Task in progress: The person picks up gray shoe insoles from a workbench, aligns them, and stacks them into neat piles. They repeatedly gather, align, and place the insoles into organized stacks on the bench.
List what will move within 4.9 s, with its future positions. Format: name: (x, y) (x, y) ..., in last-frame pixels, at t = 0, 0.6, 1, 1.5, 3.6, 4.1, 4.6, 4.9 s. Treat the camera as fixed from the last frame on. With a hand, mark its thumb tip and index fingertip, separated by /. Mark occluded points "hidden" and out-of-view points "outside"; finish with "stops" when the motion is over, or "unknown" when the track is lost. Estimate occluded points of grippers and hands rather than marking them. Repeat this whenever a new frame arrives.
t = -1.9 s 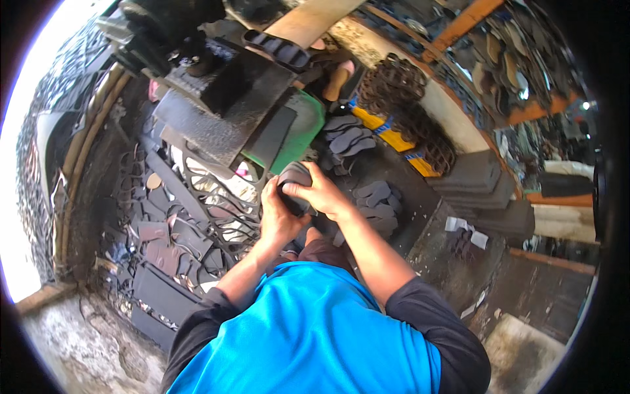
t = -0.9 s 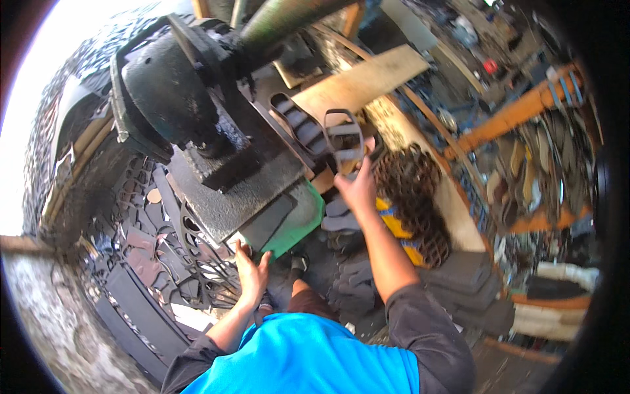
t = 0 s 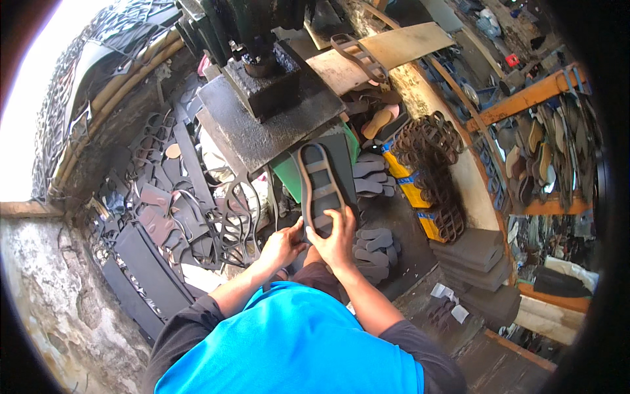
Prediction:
metal sole cutting die: (320, 189) (319, 190) (318, 188) (306, 149) (253, 202) (187, 355) outside outside
gray rubber sheet with cutouts: (330, 177) (306, 210) (302, 206) (274, 173) (281, 196) (207, 325) (171, 342) hidden
left hand: (305, 247)/(302, 219) (303, 163)/(294, 154) (297, 171)/(290, 165) (229, 187)/(232, 189) (260, 194)/(239, 194) (196, 372)/(180, 325) outside outside
right hand: (311, 229)/(329, 212) (315, 237)/(343, 214) (325, 238)/(346, 217) (305, 164)/(321, 141) (519, 19)/(527, 23) (190, 257)/(158, 249) (134, 304)/(135, 296) unknown

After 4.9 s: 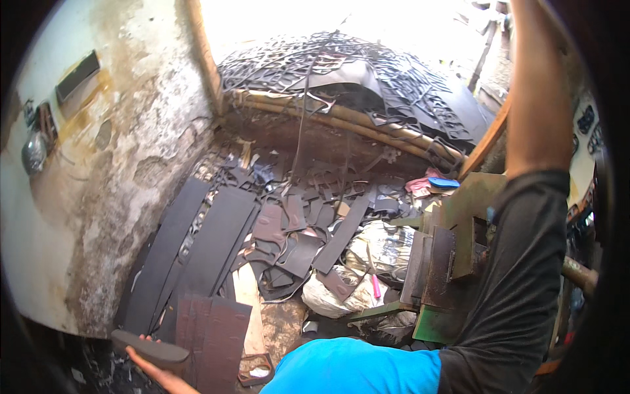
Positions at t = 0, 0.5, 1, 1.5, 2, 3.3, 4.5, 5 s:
metal sole cutting die: (151, 352) (374, 278) (439, 383) (476, 335) hidden hidden hidden hidden
left hand: (129, 349)/(136, 338) (371, 299)/(378, 256) (419, 389)/(455, 376) (488, 330)/(495, 303) (490, 277)/(494, 259) (331, 382)/outside outside outside
right hand: outside (384, 274)/(395, 255) (445, 382)/(454, 377) outside outside outside outside outside

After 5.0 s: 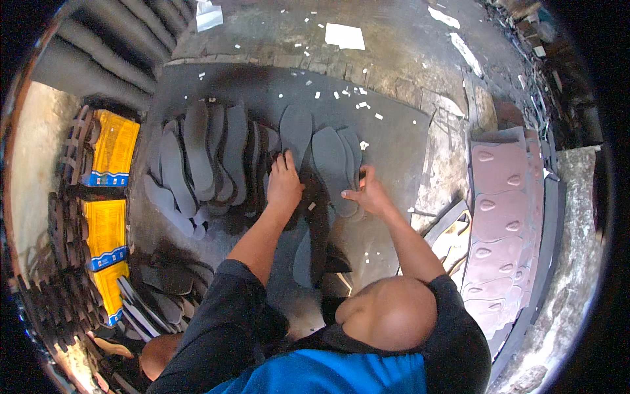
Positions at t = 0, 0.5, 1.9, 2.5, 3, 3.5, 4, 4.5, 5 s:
bunch of gray insoles: (345, 163) (342, 157) (322, 147) (256, 137) (311, 165) (343, 218) (350, 212) (337, 153) (356, 150)
bunch of gray insoles: hidden hidden hidden hidden (218, 169) (218, 169) (218, 169) (216, 161) (231, 147)
left hand: (299, 179)/(289, 152) (310, 243)/(292, 229) (257, 173)/(217, 160) (269, 162)/(229, 168) (299, 168)/(290, 158) (359, 190)/(350, 166) (350, 187)/(348, 175) (225, 168)/(207, 162) (242, 170)/(220, 161)
right hand: (351, 191)/(362, 174) (356, 190)/(372, 167) (326, 187)/(353, 166) (280, 174)/(311, 158) (329, 194)/(333, 162) (339, 217)/(349, 183) (335, 225)/(352, 185) (347, 189)/(363, 169) (270, 181)/(293, 160)

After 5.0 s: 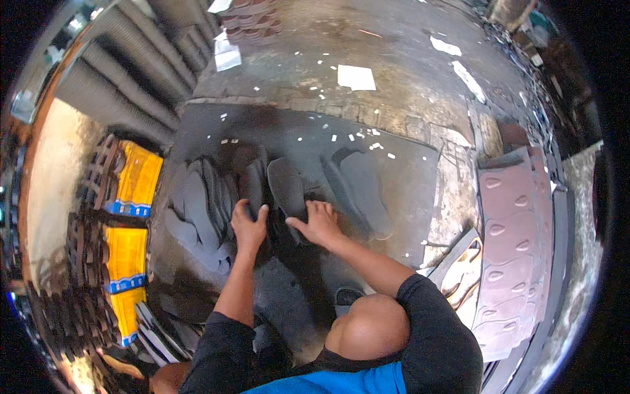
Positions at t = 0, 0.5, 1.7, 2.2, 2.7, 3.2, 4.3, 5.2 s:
bunch of gray insoles: (254, 187) (259, 191) (265, 196) (284, 192) (314, 224) (321, 235) (336, 258) (386, 182)
bunch of gray insoles: hidden hidden hidden hidden hidden hidden (287, 216) (292, 203)
left hand: (265, 209)/(243, 200) (270, 216)/(243, 200) (264, 209)/(249, 204) (275, 211)/(272, 215) (322, 257)/(278, 208) (268, 223)/(261, 204) (340, 244)/(331, 221) (300, 224)/(280, 213)
right hand: (292, 220)/(312, 200) (343, 219)/(351, 193) (294, 196)/(301, 196) (282, 223)/(300, 210) (320, 263)/(334, 211) (322, 266)/(325, 228) (326, 280)/(338, 240) (384, 190)/(385, 188)

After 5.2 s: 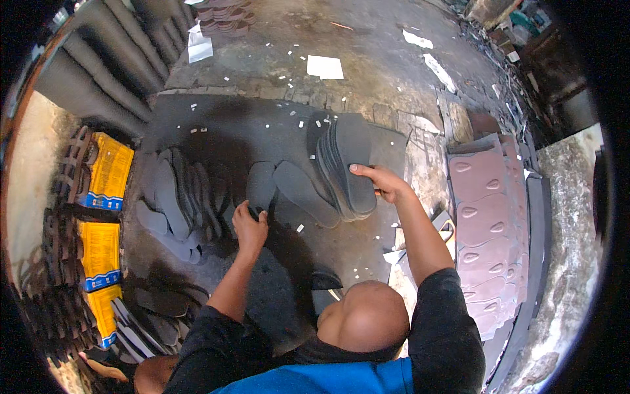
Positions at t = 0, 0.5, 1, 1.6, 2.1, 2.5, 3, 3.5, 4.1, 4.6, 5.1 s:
bunch of gray insoles: (260, 189) (261, 201) (255, 196) (225, 132) (191, 179) (187, 194) (237, 214) (265, 201) (256, 206) (258, 202) (357, 146)
left hand: (269, 210)/(249, 199) (329, 155)/(326, 171) (261, 221)/(238, 204) (218, 140)/(221, 137) (161, 200)/(149, 216) (177, 198)/(167, 192) (186, 196)/(172, 184) (242, 227)/(234, 198) (254, 234)/(243, 179) (218, 199)/(205, 167) (191, 214)/(167, 193)
right hand: (351, 171)/(352, 171) (344, 176)/(344, 173) (288, 216)/(298, 185) (221, 133)/(230, 125) (193, 186)/(203, 177) (184, 209)/(203, 190) (243, 233)/(259, 211) (261, 214)/(281, 201) (270, 206)/(268, 192) (272, 221)/(284, 202) (349, 169)/(368, 163)

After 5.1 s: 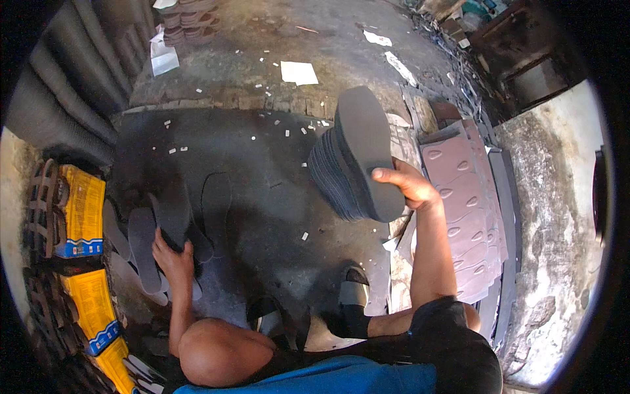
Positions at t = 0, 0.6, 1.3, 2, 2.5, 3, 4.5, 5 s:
bunch of gray insoles: (368, 153) (360, 163) stops
bunch of gray insoles: (175, 217) (225, 200) (263, 214) (184, 215) (233, 210) (244, 212) (389, 150) (395, 138)
bunch of gray insoles: hidden hidden hidden hidden hidden (161, 269) (161, 257) (137, 258)
left hand: (187, 244)/(157, 226) (226, 223)/(204, 210) (164, 253)/(138, 236) (129, 224)/(105, 235) (184, 259)/(151, 243) (261, 259)/(233, 231) (172, 287)/(146, 271) (157, 275)/(126, 277)
right hand: (367, 175)/(368, 165) (243, 208)/(252, 207) (249, 237)/(258, 222) (183, 239)/(192, 228) (250, 241)/(258, 212) (244, 243)/(267, 206) (397, 148)/(390, 150) (405, 125)/(402, 117)

